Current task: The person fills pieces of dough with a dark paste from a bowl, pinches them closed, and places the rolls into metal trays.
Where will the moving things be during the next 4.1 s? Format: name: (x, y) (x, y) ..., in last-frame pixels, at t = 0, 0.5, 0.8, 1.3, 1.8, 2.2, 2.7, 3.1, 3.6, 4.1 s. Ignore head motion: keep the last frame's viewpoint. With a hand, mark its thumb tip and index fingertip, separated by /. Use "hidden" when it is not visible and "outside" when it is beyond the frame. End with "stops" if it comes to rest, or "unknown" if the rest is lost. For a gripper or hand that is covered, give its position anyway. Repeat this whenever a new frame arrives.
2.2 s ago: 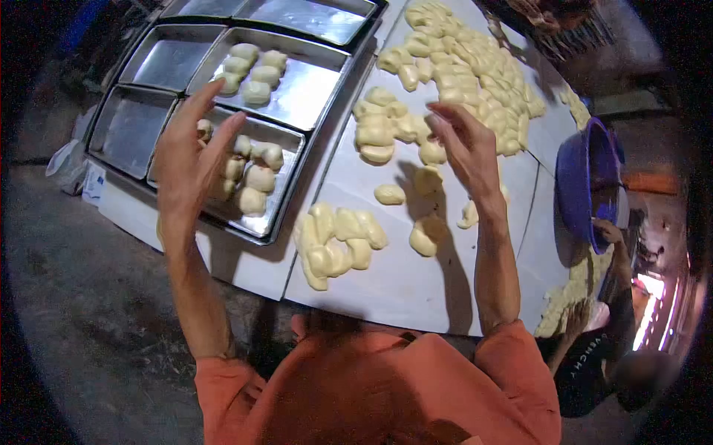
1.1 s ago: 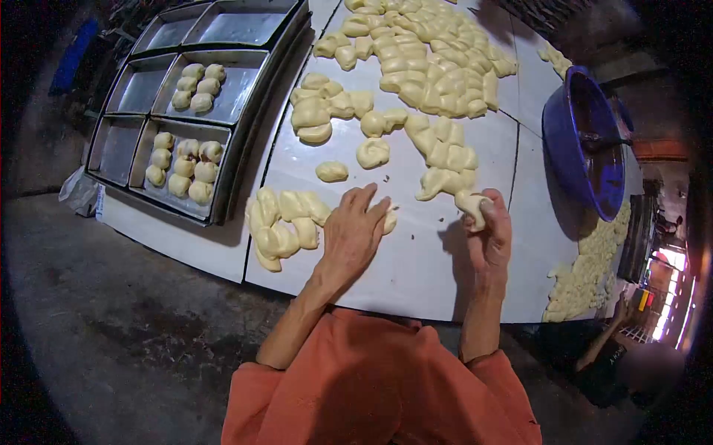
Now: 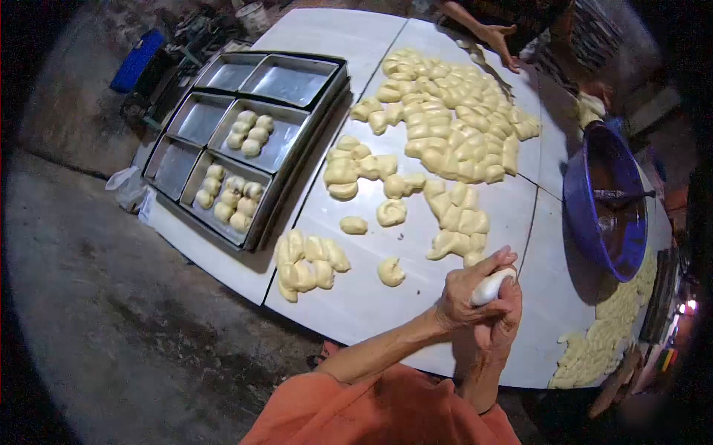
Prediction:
pale dough piece: (491, 286) (613, 223) (600, 201) (597, 211) (591, 228) (472, 263) (453, 280) (467, 270) (466, 280) (451, 291)
left hand: (508, 317)/(499, 246) (460, 287)/(460, 268) (453, 286)/(452, 271) (447, 287)/(447, 273) (509, 265)/(509, 261) (449, 256)/(456, 256) (451, 261)/(453, 258) (459, 274)/(459, 263) (459, 272)/(459, 265) (445, 282)/(448, 283)
right hand: (508, 280)/(497, 260) (615, 215)/(611, 210) (595, 193)/(594, 192) (575, 214)/(572, 210) (596, 215)/(592, 207) (470, 276)/(480, 246) (456, 272)/(451, 268) (466, 276)/(470, 261) (471, 265)/(474, 271) (450, 296)/(455, 283)

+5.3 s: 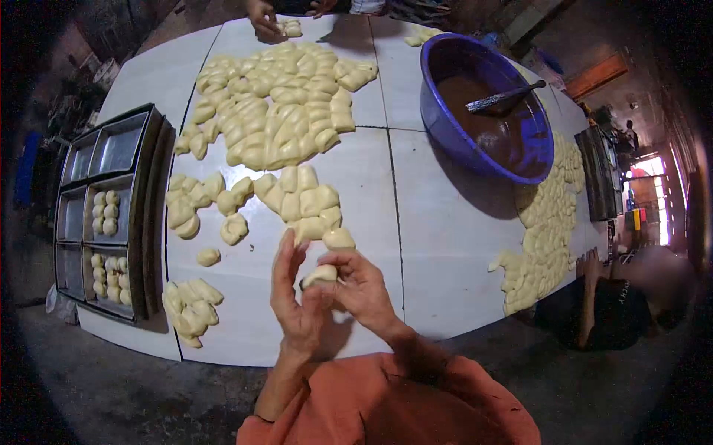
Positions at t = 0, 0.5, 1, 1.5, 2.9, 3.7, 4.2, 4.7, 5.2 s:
pale dough piece: hidden hidden hidden hidden (278, 310) (278, 310) (278, 310) (305, 315) (319, 314)
pale dough piece: (320, 276) (474, 141) (474, 137) (473, 133) (287, 257) (302, 281) (304, 280) (305, 300) (305, 300)
pale dough piece: (339, 238) (339, 238) (339, 238) (339, 238) (339, 238) (339, 238) (339, 238) (339, 238) (359, 257)
left hand: (318, 285)/(284, 239) (378, 282)/(367, 241) (345, 276)/(339, 258) (355, 252)/(359, 241) (287, 257)/(291, 244) (300, 270)/(305, 262) (322, 301)/(291, 273) (313, 312)/(294, 295) (327, 250)/(328, 224)
right hand: (318, 281)/(318, 261) (487, 131)/(481, 127) (449, 144)/(444, 141) (485, 108)/(478, 106) (299, 264)/(296, 248) (316, 284)/(315, 264) (320, 272)/(318, 266) (323, 276)/(327, 262) (359, 259)/(360, 250)

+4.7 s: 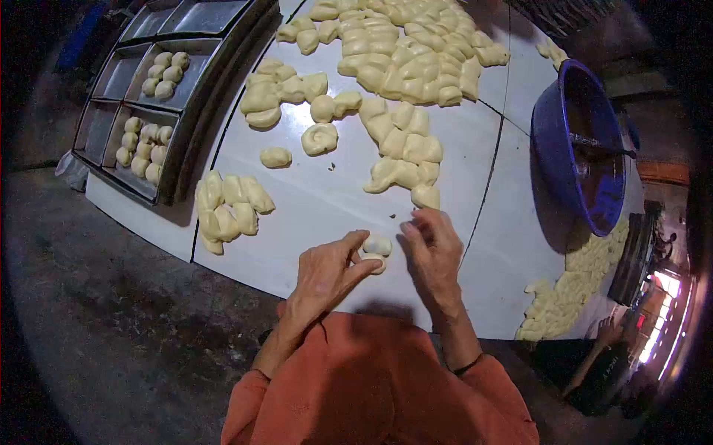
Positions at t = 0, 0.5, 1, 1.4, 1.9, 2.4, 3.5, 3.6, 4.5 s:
pale dough piece: (426, 197) (440, 225) (447, 219) (456, 214) (592, 172) hidden (409, 188) (405, 189) (393, 202)
left hand: (379, 263)/(362, 236) (413, 203)/(427, 179) (443, 224)/(436, 215) (477, 248)/(457, 177) (444, 240)/(444, 208) (407, 237)/(407, 213) (397, 187)/(398, 175) (400, 191)/(399, 177) (394, 194)/(398, 187)
right hand: (404, 229)/(413, 216) (444, 227)/(446, 219) (441, 226)/(439, 216) (458, 215)/(453, 195) (612, 168)/(610, 159) (551, 155)/(546, 152) (394, 210)/(403, 186) (400, 203)/(407, 187) (393, 224)/(392, 198)

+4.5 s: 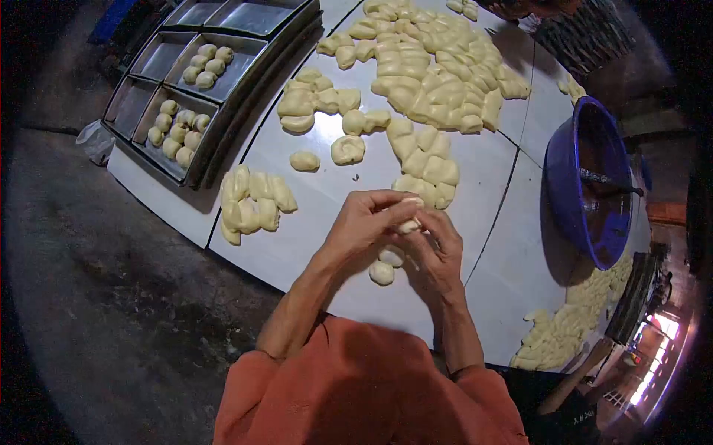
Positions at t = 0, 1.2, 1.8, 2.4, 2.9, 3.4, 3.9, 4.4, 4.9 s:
pale dough piece: (381, 273) (381, 273) (381, 273) (372, 290) (375, 291) (384, 286) (388, 271) (387, 271) (380, 272)
pale dough piece: (410, 216) (406, 236) (404, 240) (404, 240) (404, 240) (404, 240) (402, 239) (401, 240) (391, 244)
left hand: (413, 208)/(416, 202) (394, 227)/(388, 209) (379, 281)/(372, 258) (380, 299)/(380, 282) (385, 293)/(386, 281) (377, 273)/(369, 265) (386, 289)/(377, 253) (383, 282)/(374, 246) (381, 280)/(372, 247)
right hand: (408, 235)/(410, 211) (417, 242)/(416, 230) (410, 262)/(413, 261) (384, 302)/(385, 293) (387, 293)/(386, 290) (384, 290)/(392, 278) (420, 239)/(425, 226) (415, 246)/(417, 226) (390, 252)/(389, 239)

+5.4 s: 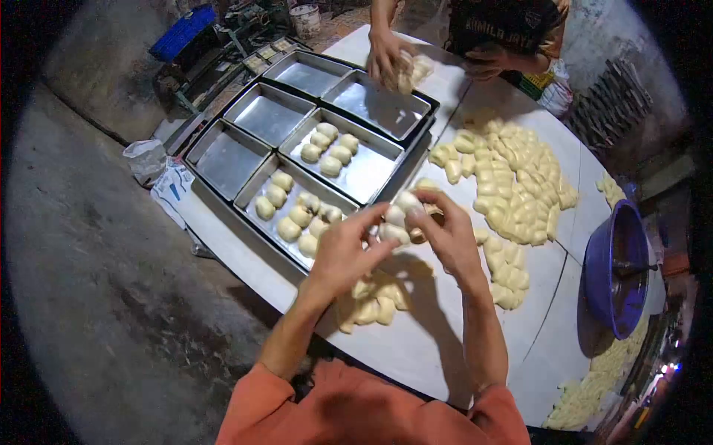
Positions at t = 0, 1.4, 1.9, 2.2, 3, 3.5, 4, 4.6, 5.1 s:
pale dough piece: (393, 234) (357, 183) stops
pale dough piece: (399, 217) (366, 171) stops
pale dough piece: (409, 202) (374, 160) stops
pale dough piece: (514, 298) (514, 298) (519, 303) (532, 334) (529, 367) (515, 346) (541, 345) (607, 311) (608, 293)
left hand: (394, 245)/(385, 208) (469, 321)/(471, 297) (508, 315)/(517, 294) (508, 310)/(517, 292) (519, 313)/(531, 295) (516, 351)/(515, 341) (554, 360)/(553, 309) (537, 348)/(539, 321) (519, 341)/(517, 327)
right hand: (412, 211)/(411, 197) (513, 317)/(516, 313) (521, 306)/(521, 308) (536, 337)/(539, 332) (533, 372)/(530, 361) (520, 348)/(516, 341) (537, 344)/(544, 330) (618, 311)/(616, 306) (590, 281)/(587, 278)

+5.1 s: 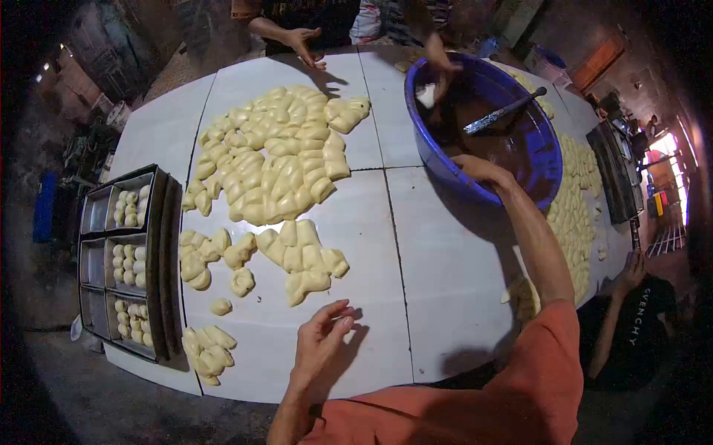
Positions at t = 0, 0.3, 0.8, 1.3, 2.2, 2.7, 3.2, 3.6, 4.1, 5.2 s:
pale dough piece: (461, 176) (464, 162) (353, 283) (301, 302) (319, 318) (316, 325) (333, 319) (325, 316) stops
pale dough piece: (335, 264) (335, 264) (335, 264) (335, 264) (335, 264) (335, 264) (335, 264) (339, 260) (375, 312) (357, 307)
left hand: (349, 321)/(345, 303) (344, 320)/(343, 305) (332, 283)/(357, 275) (296, 307)/(302, 294) (313, 316)/(319, 303) (306, 314)/(317, 311) (330, 326)/(325, 310) (313, 328)/(302, 312) (360, 321)/(365, 311) (387, 321)/(345, 268)
right hand: (446, 172)/(444, 170) (454, 153)/(453, 156) (351, 255)/(346, 257) (304, 312)/(299, 290) (316, 310)/(318, 300) (317, 335)/(316, 317) (341, 285)/(342, 273) (345, 264)/(344, 256) (381, 313)/(376, 299) (357, 297)/(347, 287)

